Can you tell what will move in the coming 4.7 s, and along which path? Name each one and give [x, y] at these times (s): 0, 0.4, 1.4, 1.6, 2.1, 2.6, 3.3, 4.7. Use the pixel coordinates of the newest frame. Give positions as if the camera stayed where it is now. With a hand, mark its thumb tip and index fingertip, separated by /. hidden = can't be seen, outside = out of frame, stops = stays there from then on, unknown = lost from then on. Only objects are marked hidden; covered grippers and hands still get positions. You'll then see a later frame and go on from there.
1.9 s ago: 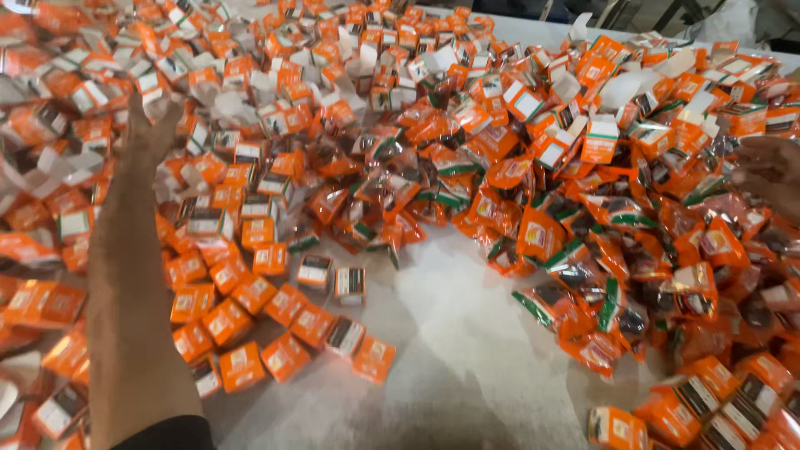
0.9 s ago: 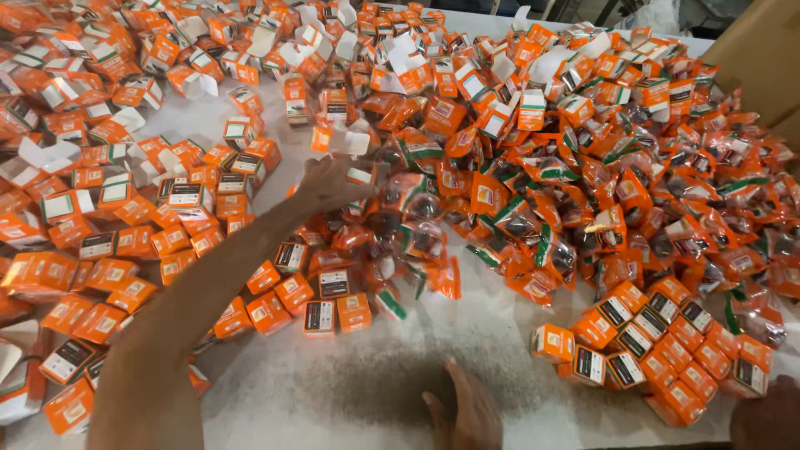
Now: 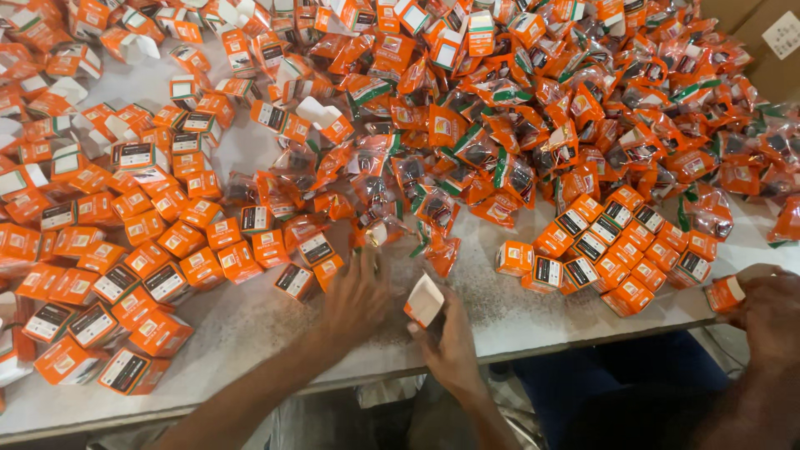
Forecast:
small orange carton: [425, 302] [416, 311] [410, 311] [409, 305] [407, 303] [404, 305] [405, 312] [270, 258]
orange and clear plastic packet: [372, 233] [379, 251] [399, 306] [398, 305] [403, 305] [402, 309] hidden hidden
left hand: [385, 292]/[381, 267] [345, 251]/[348, 231] [398, 321]/[405, 302] [400, 312]/[406, 300] [404, 300]/[403, 288] [399, 296]/[405, 296] [401, 326]/[413, 295] [319, 109]/[304, 106]
right hand: [419, 328]/[444, 292] [403, 329]/[424, 295] [398, 335]/[417, 297] [397, 336]/[416, 296] [401, 331]/[414, 295] [404, 329]/[411, 300] [405, 325]/[436, 307] [411, 326]/[443, 283]

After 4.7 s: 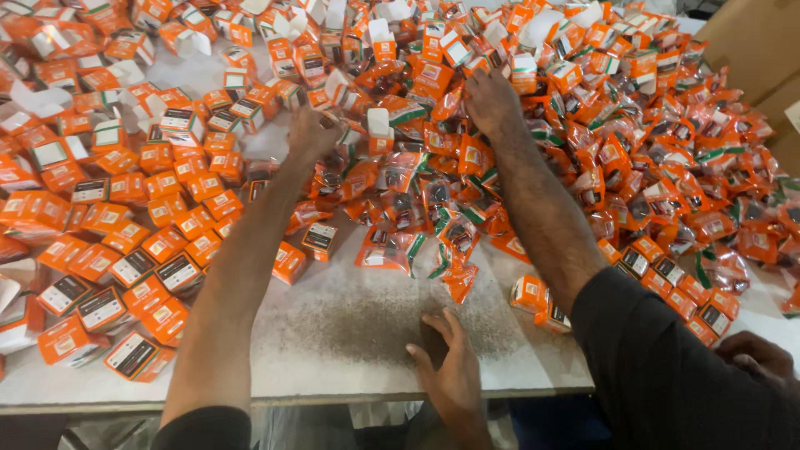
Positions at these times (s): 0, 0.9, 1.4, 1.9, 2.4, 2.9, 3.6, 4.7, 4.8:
small orange carton: [328, 121] [415, 329] [422, 320] [420, 317] [416, 319] [414, 320] [414, 332] hidden hidden
orange and clear plastic packet: [389, 250] [396, 252] [414, 334] [420, 323] [412, 317] [408, 320] hidden hidden hidden
left hand: [348, 123]/[334, 119] [384, 267]/[398, 243] [397, 344]/[408, 331] [414, 328]/[418, 315] [417, 317]/[411, 301] [401, 310]/[419, 306] [408, 346]/[423, 324] [387, 327]/[406, 310] [352, 294]/[365, 277]
right hand: [409, 350]/[447, 310] [409, 344]/[429, 311] [428, 350]/[426, 309] [417, 343]/[428, 307] [411, 338]/[437, 306] [415, 340]/[418, 309] [417, 339]/[436, 321] [413, 344]/[443, 313] [409, 347]/[443, 313]

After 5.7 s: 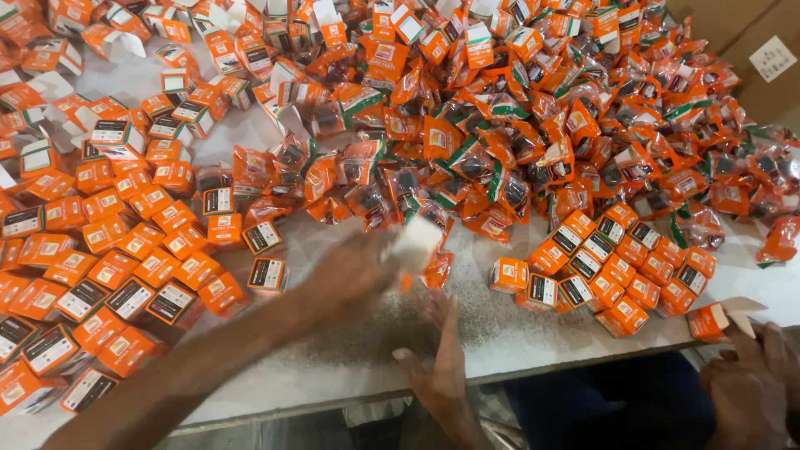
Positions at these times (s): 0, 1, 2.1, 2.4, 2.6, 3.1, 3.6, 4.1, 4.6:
small orange carton: [415, 244] [409, 319] [401, 317] [400, 315] [400, 316] [402, 322] [410, 324] [359, 280] [279, 259]
orange and clear plastic packet: [434, 270] [381, 307] [395, 316] [398, 315] [396, 315] hidden hidden hidden hidden
left hand: [383, 272]/[397, 254] [373, 310]/[381, 297] [397, 311]/[388, 286] [397, 306]/[396, 296] [392, 315]/[401, 303] [401, 316]/[409, 297] [399, 335]/[405, 318] [357, 304]/[365, 284] [297, 104]/[281, 82]
right hand: [400, 346]/[449, 297] [403, 337]/[419, 301] [395, 339]/[419, 301] [396, 338]/[417, 303] [397, 338]/[408, 308] [398, 338]/[413, 312] [402, 335]/[429, 309] [398, 341]/[437, 296] [392, 350]/[425, 307]

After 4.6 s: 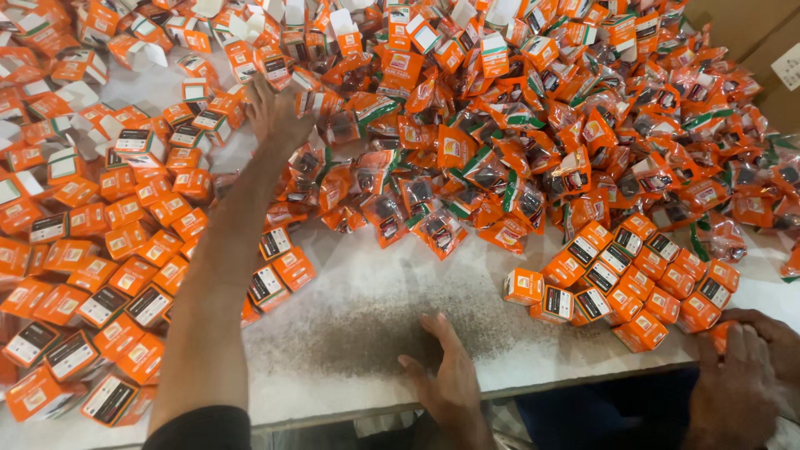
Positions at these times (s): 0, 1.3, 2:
orange and clear plastic packet: [438, 230] [389, 255] [410, 321]
left hand: [311, 110]/[296, 89] [375, 273]/[387, 247] [408, 341]/[414, 320]
right hand: [402, 358]/[436, 315] [408, 341]/[431, 307] [408, 342]/[430, 309]

